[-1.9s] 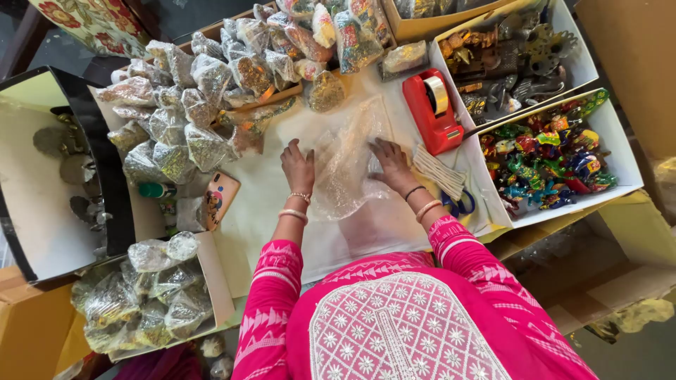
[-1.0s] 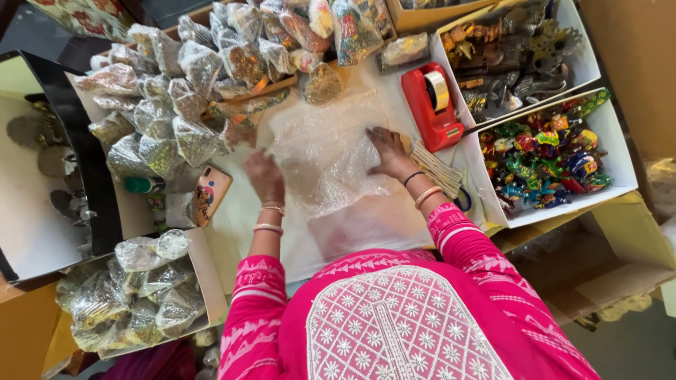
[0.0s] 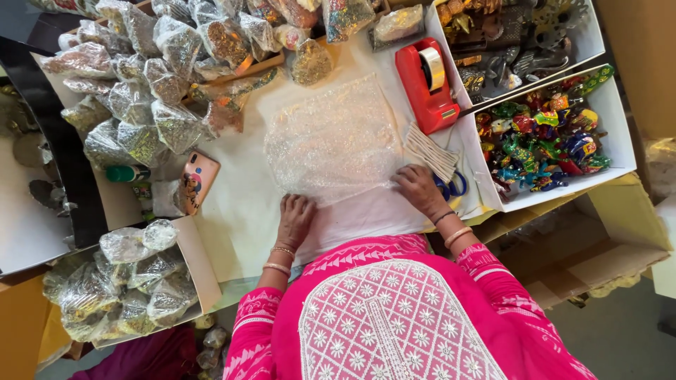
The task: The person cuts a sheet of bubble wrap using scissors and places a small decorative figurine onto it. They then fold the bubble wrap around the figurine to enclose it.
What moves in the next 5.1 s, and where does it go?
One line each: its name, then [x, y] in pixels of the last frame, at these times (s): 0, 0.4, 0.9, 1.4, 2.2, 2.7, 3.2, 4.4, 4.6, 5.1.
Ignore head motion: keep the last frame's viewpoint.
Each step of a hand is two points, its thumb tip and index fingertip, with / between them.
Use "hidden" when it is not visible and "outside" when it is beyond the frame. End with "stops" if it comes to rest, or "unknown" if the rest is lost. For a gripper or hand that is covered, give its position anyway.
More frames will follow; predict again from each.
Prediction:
clear bubble wrap sheet: [332, 141] [327, 141] [316, 140] stops
blue-handled scissors: [450, 183] [450, 183] [450, 183] [441, 176] [432, 208] [396, 216] [392, 212] [384, 201] [382, 197] [379, 187]
stack of clear zip bags with white edges: [431, 153] [431, 153] [431, 153] [426, 133] [434, 126] stops
left hand: [314, 213]/[313, 203] [290, 212]/[292, 206] [296, 205]/[293, 204] [366, 188]/[367, 163] [378, 180]/[365, 145] [379, 177]/[363, 140] [378, 177]/[362, 140] [373, 168]/[363, 140] stops
right hand: [395, 190]/[393, 180] [402, 176]/[397, 171] [419, 181]/[411, 174] [441, 145]/[446, 131] [436, 220]/[439, 205] [405, 231]/[405, 232] [404, 225]/[403, 228] [393, 212]/[399, 219] [391, 207]/[394, 211] [389, 195]/[395, 202]

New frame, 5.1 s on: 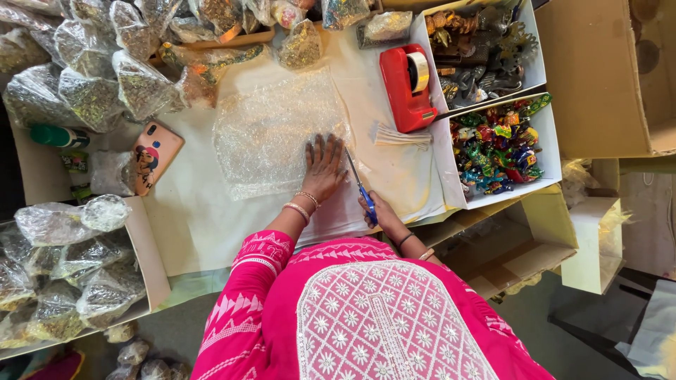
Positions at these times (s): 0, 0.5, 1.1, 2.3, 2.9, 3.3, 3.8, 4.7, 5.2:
blue-handled scissors: [361, 188] [360, 178] [358, 167] [360, 170] [361, 173] [356, 168] [359, 166] [353, 154] [352, 148]
left hand: [346, 170]/[340, 140] [346, 172]/[339, 143] [346, 171]/[339, 143] [341, 157]/[331, 121] stops
right hand: [360, 198]/[364, 205] [357, 186]/[362, 193] [356, 175]/[357, 178] [357, 180]/[360, 183] [359, 183]/[363, 190] [356, 177]/[358, 182] [358, 176]/[361, 182] [351, 161]/[356, 170] [352, 157]/[354, 163]

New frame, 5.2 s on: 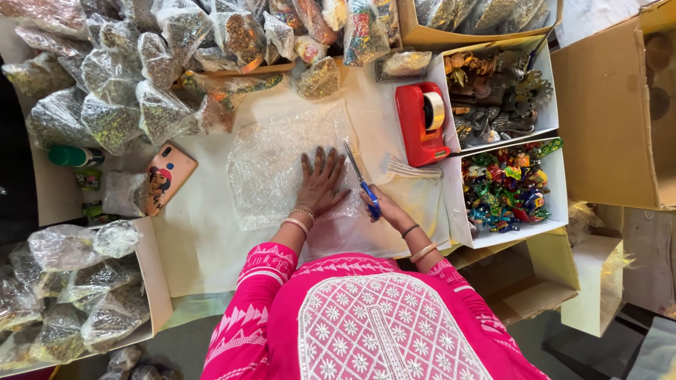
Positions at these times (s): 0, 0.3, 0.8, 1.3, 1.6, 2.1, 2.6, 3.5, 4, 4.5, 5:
clear bubble wrap sheet: [293, 166] [293, 166] [293, 166] [293, 166] [293, 166] [293, 166] [293, 166] [293, 166] [293, 166] [293, 166] [295, 179]
blue-handled scissors: [362, 183] [366, 188] [362, 180] [371, 194] [361, 178] [358, 168] [356, 153] [358, 141] [360, 137] [381, 184] [383, 208]
left hand: [349, 191]/[341, 154] [350, 191]/[341, 154] [349, 191]/[341, 155] [349, 191]/[340, 154] [348, 190]/[340, 154] [348, 190]/[340, 154] [348, 190]/[339, 154] [346, 190]/[339, 155] [344, 189]/[340, 157] [346, 192]/[336, 156] [261, 210]/[259, 199]
right hand: [361, 192]/[363, 197] [365, 197]/[369, 204] [359, 187]/[363, 195] [371, 204]/[376, 209] [358, 186]/[363, 193] [354, 175]/[360, 183] [353, 164]/[357, 167] [355, 153]/[365, 155] [356, 152]/[366, 148] [376, 198]/[392, 182] [378, 176]/[385, 153]

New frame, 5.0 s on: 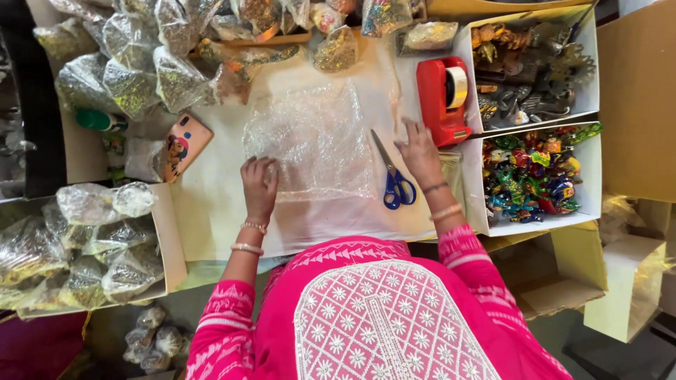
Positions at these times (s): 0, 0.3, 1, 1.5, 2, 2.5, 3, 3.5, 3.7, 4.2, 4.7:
clear bubble wrap sheet: [308, 141] [308, 152] [317, 149] [317, 156] [343, 170] [370, 204] [365, 206] [352, 205] [347, 208] [345, 198] [337, 187]
narrow bubble wrap strip: [395, 97] [393, 96] [518, 268] hidden hidden hidden hidden hidden hidden hidden hidden
left hand: [275, 171]/[274, 160] [291, 205]/[280, 185] [336, 206]/[343, 189] [346, 200]/[348, 197] [357, 204]/[371, 206] [345, 195]/[348, 186] [388, 193]/[388, 185] [389, 196]/[388, 189] [381, 193]/[378, 188] [328, 150]/[319, 151] [334, 143]/[334, 149]
right hand: [395, 144]/[404, 118] [394, 122]/[390, 116] [530, 298]/[533, 292] [504, 255]/[507, 258] [392, 219]/[405, 184] [402, 188]/[400, 188] [413, 197]/[414, 195] [396, 209]/[402, 200] [398, 206]/[405, 202] [455, 214]/[458, 218] [583, 261]/[592, 269]

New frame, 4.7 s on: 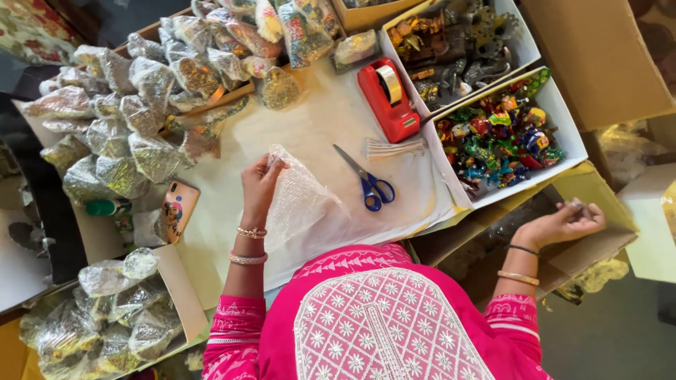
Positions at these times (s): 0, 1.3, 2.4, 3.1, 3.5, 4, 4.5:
clear bubble wrap sheet: [298, 198] [298, 176] [305, 171] [306, 163] [306, 172] stops
left hand: [280, 160]/[285, 166] [283, 147]/[276, 154] [304, 206]/[302, 196] [286, 167]/[275, 150] [305, 169]/[288, 140] [286, 149]/[260, 131] [326, 149]/[316, 117]
right hand: [579, 201]/[591, 206] [540, 185]/[548, 184] [340, 159]/[344, 141] [320, 188]/[322, 158] [322, 184]/[324, 156] [323, 178]/[329, 150] [324, 179]/[331, 153]

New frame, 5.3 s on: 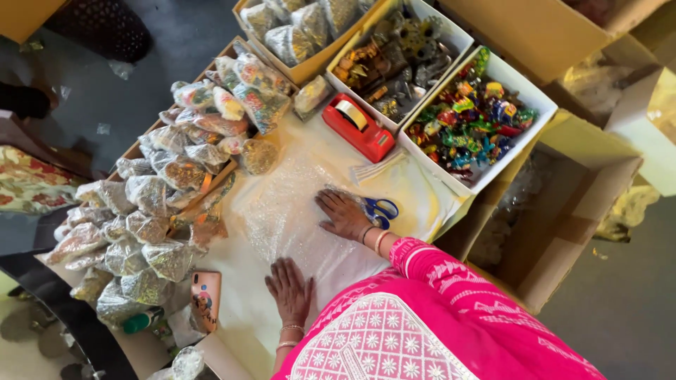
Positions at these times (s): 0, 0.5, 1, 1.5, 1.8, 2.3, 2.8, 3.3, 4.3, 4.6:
crumpled plastic wrap wad: hidden hidden hidden hidden hidden [472, 248] [520, 224] [475, 254] [501, 247] [523, 238]
left hand: [312, 278]/[287, 259] [298, 284]/[268, 267] [296, 283]/[265, 264] [295, 284]/[269, 261] [296, 286]/[268, 264] [297, 287]/[270, 265] [299, 288]/[272, 266] [300, 293]/[277, 268] stops
right hand: [320, 225]/[316, 198] [415, 176]/[410, 169] [459, 246]/[460, 249] [476, 239]/[498, 233] [480, 234]/[481, 228] [443, 248]/[457, 237] [530, 236]/[539, 230] [481, 251]/[482, 250] [527, 248]/[523, 243] [550, 236]/[548, 238]

